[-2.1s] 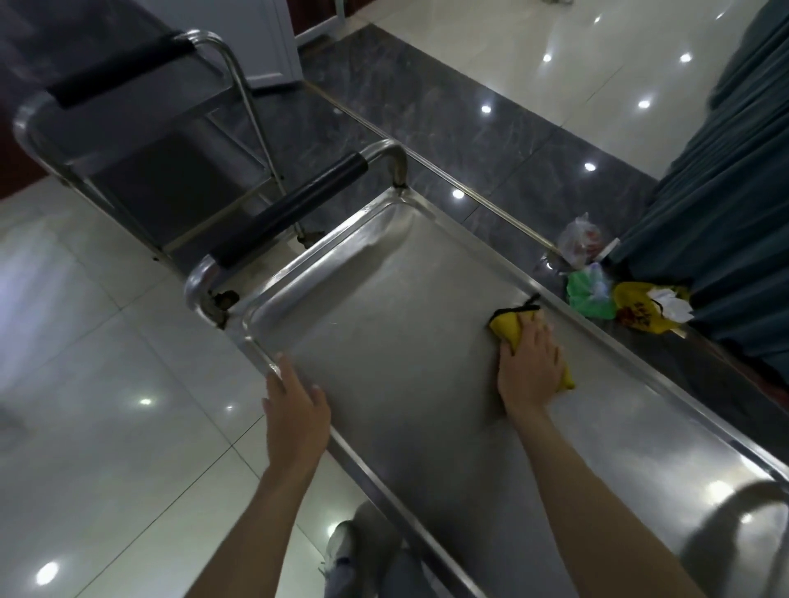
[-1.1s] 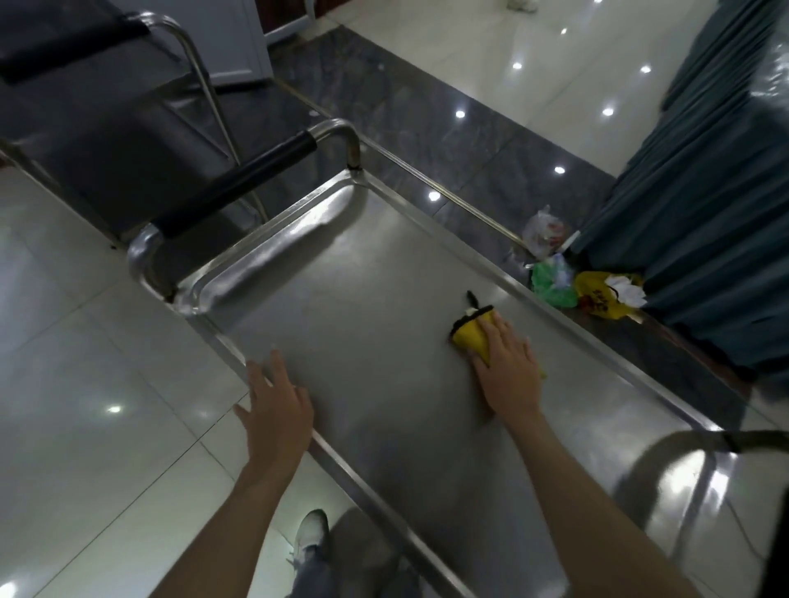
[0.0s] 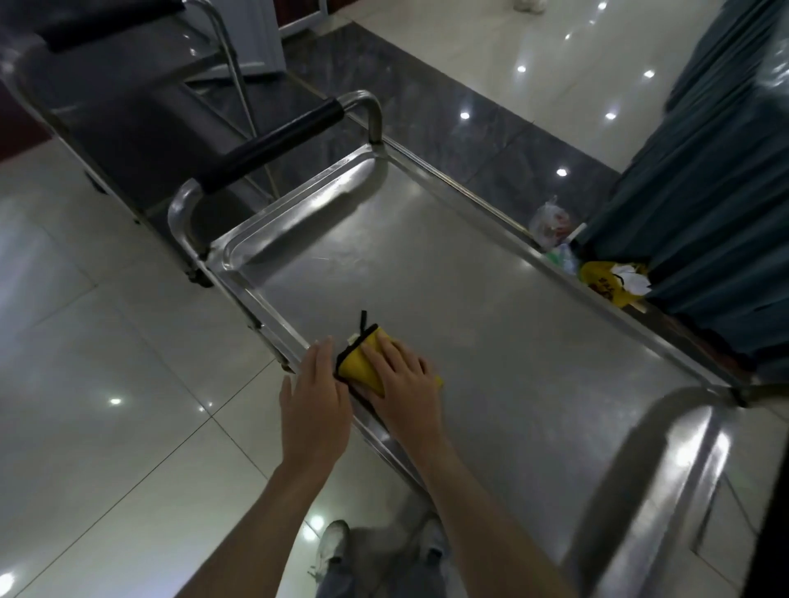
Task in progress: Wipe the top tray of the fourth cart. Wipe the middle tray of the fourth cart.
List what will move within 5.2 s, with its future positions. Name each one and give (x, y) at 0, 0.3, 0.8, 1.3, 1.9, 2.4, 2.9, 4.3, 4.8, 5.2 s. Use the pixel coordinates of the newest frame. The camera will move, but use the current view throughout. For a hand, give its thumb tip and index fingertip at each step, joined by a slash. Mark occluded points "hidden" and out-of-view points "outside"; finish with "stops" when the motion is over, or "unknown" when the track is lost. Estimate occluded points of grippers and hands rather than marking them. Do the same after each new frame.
yellow cleaning cloth with black trim: (375, 364) (463, 346) (664, 373) (505, 367) (518, 398) (678, 403) (497, 461) (372, 413) (284, 390) (245, 437)
left hand: (330, 377)/(329, 344) (370, 389)/(365, 360) (383, 396)/(369, 364) (372, 391)/(354, 348) (393, 384)/(359, 353) (415, 384)/(373, 357) (402, 397)/(368, 361) (295, 366)/(310, 348) (227, 337)/(246, 328) (145, 359)/(163, 352)
right hand: (358, 381)/(369, 351) (457, 364)/(460, 330) (654, 377)/(677, 361) (494, 385)/(504, 354) (510, 423)/(517, 380) (661, 402)/(687, 386) (487, 487)/(499, 442) (358, 427)/(376, 407) (279, 387)/(280, 382) (245, 443)/(231, 440)

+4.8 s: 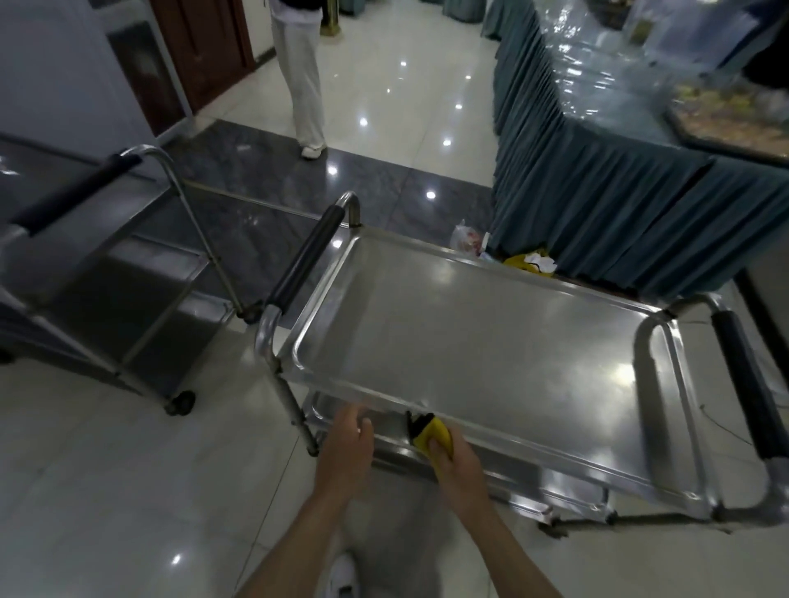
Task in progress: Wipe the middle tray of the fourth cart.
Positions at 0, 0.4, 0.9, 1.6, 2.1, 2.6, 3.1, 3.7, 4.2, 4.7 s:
yellow cleaning cloth with black trim: (435, 438) (423, 491) (387, 443) (359, 422) (339, 362) (329, 396) (339, 366) (441, 391) (330, 385) (415, 411)
left hand: (364, 419)/(370, 407) (305, 472)/(307, 462) (295, 412)/(269, 385) (293, 374)/(290, 389) (292, 373)/(290, 385) stops
right hand: (429, 437)/(427, 433) (421, 498)/(418, 497) (385, 447)/(384, 445) (354, 424)/(356, 407) (329, 364)/(335, 350) (317, 399)/(317, 384) (329, 367)/(335, 354) (434, 389)/(444, 381) (319, 387)/(324, 375) (406, 410)/(417, 396)

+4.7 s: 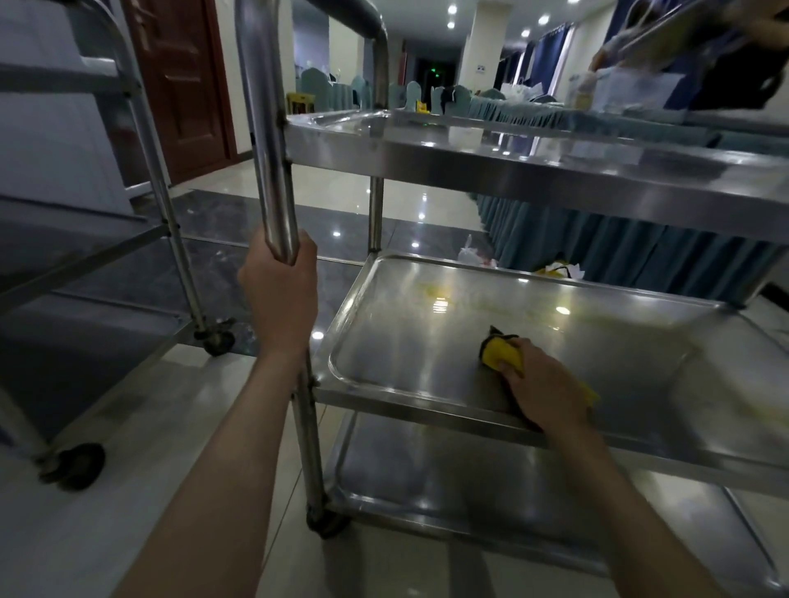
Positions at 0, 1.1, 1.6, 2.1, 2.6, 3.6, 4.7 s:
yellow cleaning cloth with black trim: (515, 363) (581, 396) (432, 377) (562, 390) (555, 389) (777, 430) (727, 365)
left hand: (304, 232)/(299, 248) (306, 230)/(296, 242) (307, 285)/(295, 293) (306, 290)/(277, 281) (492, 346)/(490, 320) (664, 387)/(612, 355) (654, 386)/(606, 348)
right hand: (501, 360)/(511, 339) (561, 396)/(571, 372) (414, 379)/(420, 356) (540, 390)/(549, 368) (540, 388)/(546, 368) (754, 424)/(754, 406) (723, 374)/(719, 351)

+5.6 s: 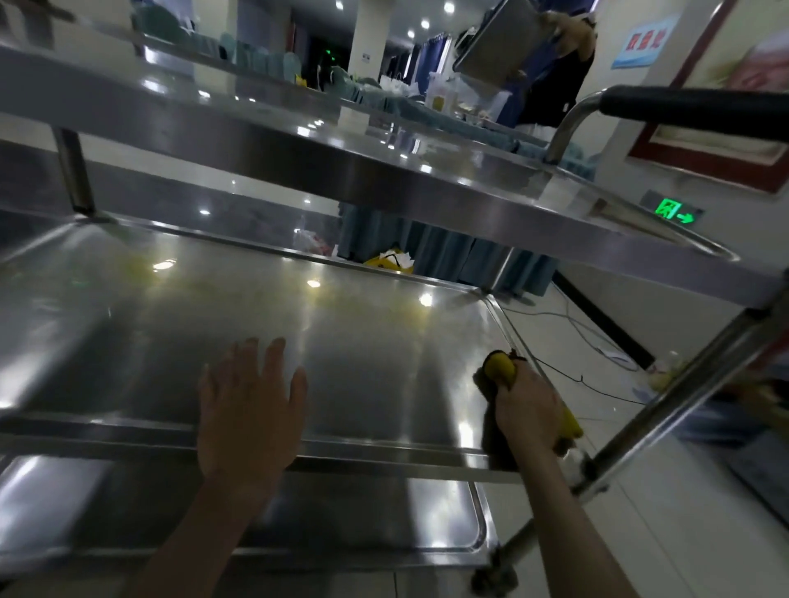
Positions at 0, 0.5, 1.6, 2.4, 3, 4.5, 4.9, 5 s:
yellow cleaning cloth with black trim: (515, 383) (421, 393) (520, 409) (511, 429) (203, 410) outside outside outside
left hand: (295, 376)/(274, 353) (292, 380)/(269, 359) (303, 377)/(277, 340) (298, 372)/(283, 347) (70, 375)/(84, 345) outside outside outside
right hand: (508, 383)/(513, 371) (406, 395)/(413, 370) (507, 406)/(517, 395) (494, 422)/(508, 408) (175, 421)/(195, 388) outside outside outside

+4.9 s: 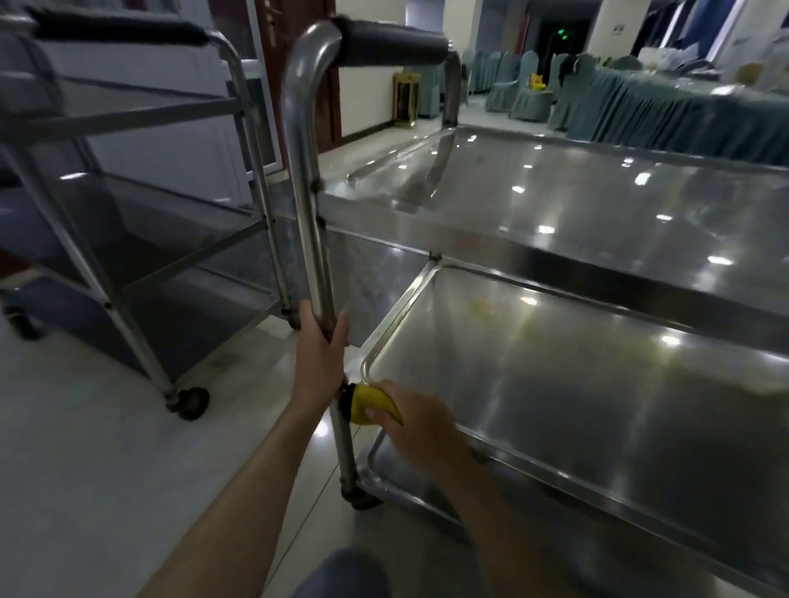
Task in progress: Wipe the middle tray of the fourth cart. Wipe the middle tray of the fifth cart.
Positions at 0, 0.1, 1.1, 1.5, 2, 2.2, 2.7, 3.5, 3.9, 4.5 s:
yellow cleaning cloth with black trim: (377, 406) (380, 402) hidden outside outside outside outside (523, 18) (629, 17) (727, 30)

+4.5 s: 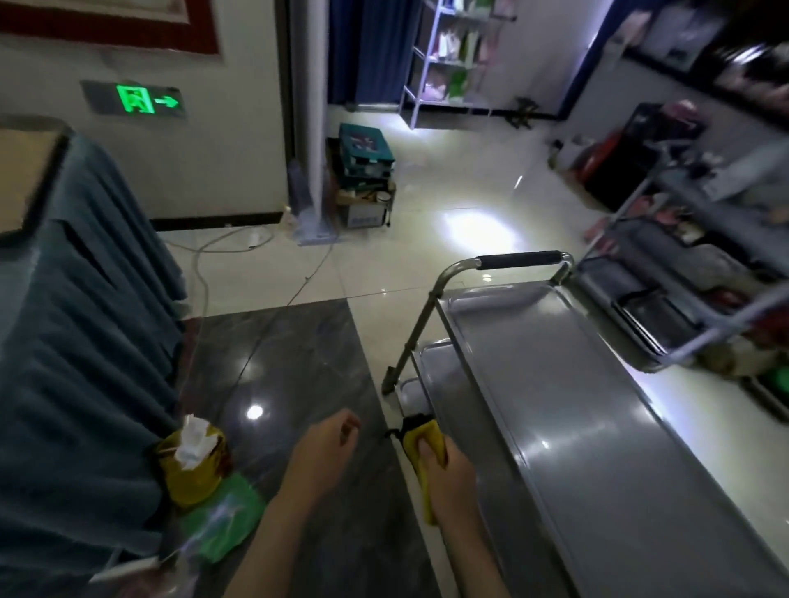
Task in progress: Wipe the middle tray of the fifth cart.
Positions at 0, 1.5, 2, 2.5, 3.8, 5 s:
yellow cleaning cloth with black trim: (424, 454) (431, 376) (421, 355) (456, 344) (450, 361) (427, 350)
left hand: (354, 434)/(358, 435) (433, 322)/(427, 324) (425, 316)/(418, 324) stops
right hand: (420, 442)/(416, 448) (424, 376)/(433, 373) (416, 353)/(421, 343) (451, 337)/(455, 339) (448, 356)/(449, 361) (421, 351)/(426, 340)

